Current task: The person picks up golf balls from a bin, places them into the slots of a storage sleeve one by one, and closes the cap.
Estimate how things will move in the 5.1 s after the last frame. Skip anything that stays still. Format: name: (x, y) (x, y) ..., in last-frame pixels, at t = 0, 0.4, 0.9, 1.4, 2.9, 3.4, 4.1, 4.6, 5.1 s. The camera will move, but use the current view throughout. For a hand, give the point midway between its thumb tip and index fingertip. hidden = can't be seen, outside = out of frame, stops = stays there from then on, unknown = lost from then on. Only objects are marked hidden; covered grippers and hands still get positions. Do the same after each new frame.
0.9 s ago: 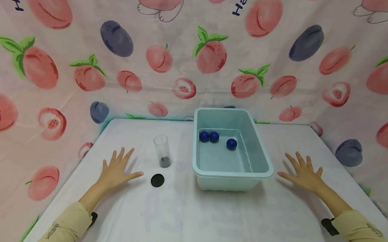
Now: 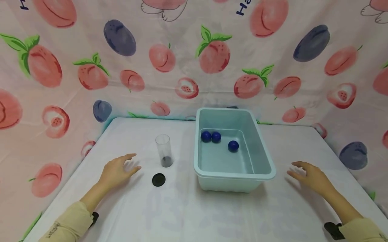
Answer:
left hand: (140, 160) (143, 156) (152, 150) (160, 144) (169, 147) stops
right hand: (290, 168) (291, 160) (288, 151) (283, 143) (257, 111) (238, 111) (227, 113) (225, 119) (229, 127)

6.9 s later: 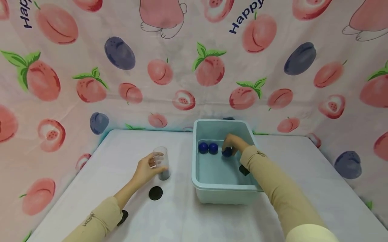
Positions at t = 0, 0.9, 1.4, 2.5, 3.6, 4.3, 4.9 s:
clear plastic storage sleeve: (162, 163) (162, 163) (163, 161) (166, 150) (176, 147) stops
blue golf ball: (227, 152) (220, 145) (215, 142) (208, 132) (187, 135) (166, 158) (167, 159)
left hand: (167, 162) (167, 161) (167, 159) (170, 148) (181, 144) stops
right hand: (225, 146) (218, 140) (215, 136) (212, 126) (195, 125) (200, 123) (208, 127)

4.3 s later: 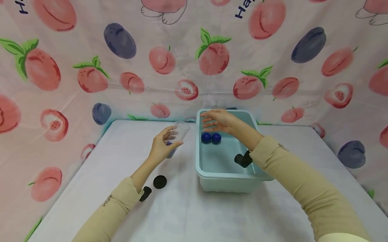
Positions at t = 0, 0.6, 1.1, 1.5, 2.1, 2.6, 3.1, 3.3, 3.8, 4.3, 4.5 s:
clear plastic storage sleeve: (176, 140) (177, 140) (173, 143) (171, 144) (171, 146) (168, 147) (166, 148) (167, 149) (170, 147) (171, 144) (172, 140)
blue golf ball: (170, 150) (170, 151) (167, 152) (165, 156) (165, 158) (162, 159) (158, 161) (160, 162) (164, 160) (164, 156) (166, 152)
blue golf ball: (216, 138) (216, 138) (216, 138) (216, 138) (216, 138) (216, 141) (215, 144) (217, 141) (216, 132) (215, 125) (212, 124)
left hand: (182, 134) (182, 136) (178, 138) (176, 140) (175, 141) (172, 143) (170, 144) (171, 144) (175, 143) (175, 138) (177, 134)
right hand: (204, 115) (212, 119) (218, 120) (224, 128) (222, 131) (218, 137) (216, 137) (217, 135) (217, 129) (213, 121) (211, 119)

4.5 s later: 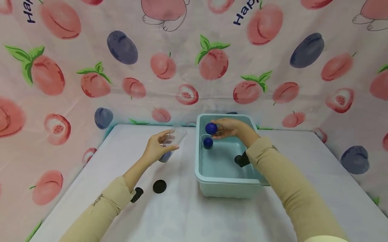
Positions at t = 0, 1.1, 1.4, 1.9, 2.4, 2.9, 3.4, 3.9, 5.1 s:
clear plastic storage sleeve: (172, 144) (180, 142) (181, 141) (180, 142) (179, 144) (180, 145) (177, 146) (176, 147) (173, 149)
blue golf ball: (166, 155) (173, 153) (174, 152) (173, 154) (172, 157) (174, 157) (171, 159) (171, 159) (166, 161)
blue golf ball: (211, 128) (196, 124) (195, 122) (180, 140) (178, 144) (179, 145) (176, 147) (175, 147) (171, 149)
left hand: (176, 138) (185, 134) (186, 134) (185, 137) (184, 138) (187, 142) (184, 143) (184, 143) (180, 146)
right hand: (211, 123) (198, 118) (196, 117) (192, 119) (196, 121) (203, 120) (210, 121) (213, 123) (212, 135)

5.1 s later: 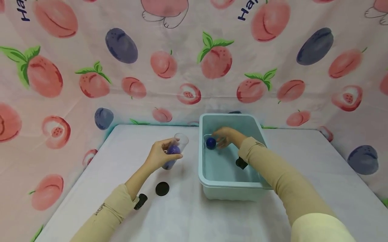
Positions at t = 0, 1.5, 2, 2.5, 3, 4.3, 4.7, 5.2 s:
clear plastic storage sleeve: (175, 151) (179, 153) (179, 153) (178, 152) (179, 150) (185, 148) (183, 149) (180, 148)
blue golf ball: (169, 163) (172, 167) (172, 166) (172, 165) (173, 163) (178, 161) (176, 162) (175, 162)
blue golf ball: (174, 152) (178, 155) (178, 154) (178, 153) (179, 151) (184, 149) (182, 150) (178, 149)
blue golf ball: (211, 143) (211, 148) (217, 142) (216, 133) (213, 129) (202, 130) (188, 142) (183, 141)
left hand: (182, 148) (187, 150) (186, 150) (187, 148) (187, 146) (192, 144) (190, 144) (186, 144)
right hand: (215, 135) (212, 144) (218, 137) (217, 129) (215, 124) (204, 123) (200, 124) (198, 122)

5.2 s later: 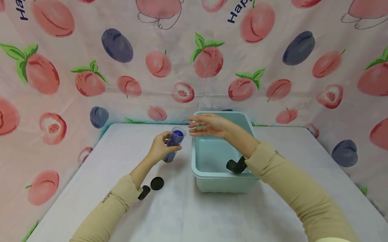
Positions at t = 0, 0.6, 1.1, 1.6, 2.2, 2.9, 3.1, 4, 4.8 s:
clear plastic storage sleeve: (174, 144) (165, 146) (158, 148) (154, 153) stops
round black cap: (157, 184) (157, 184) (157, 184) (157, 184) (157, 184) (157, 183) (156, 183) (156, 178) (159, 175)
blue golf ball: (169, 157) (162, 158) (159, 160) (157, 161) stops
blue golf ball: (173, 145) (164, 147) (158, 149) (154, 153) stops
blue golf ball: (177, 136) (166, 139) (157, 141) (153, 145) stops
left hand: (180, 140) (170, 141) (162, 142) (159, 147) (157, 151) stops
right hand: (191, 118) (183, 128) (167, 152) (153, 173) (153, 177) (159, 180) (160, 180) (159, 181) (158, 175)

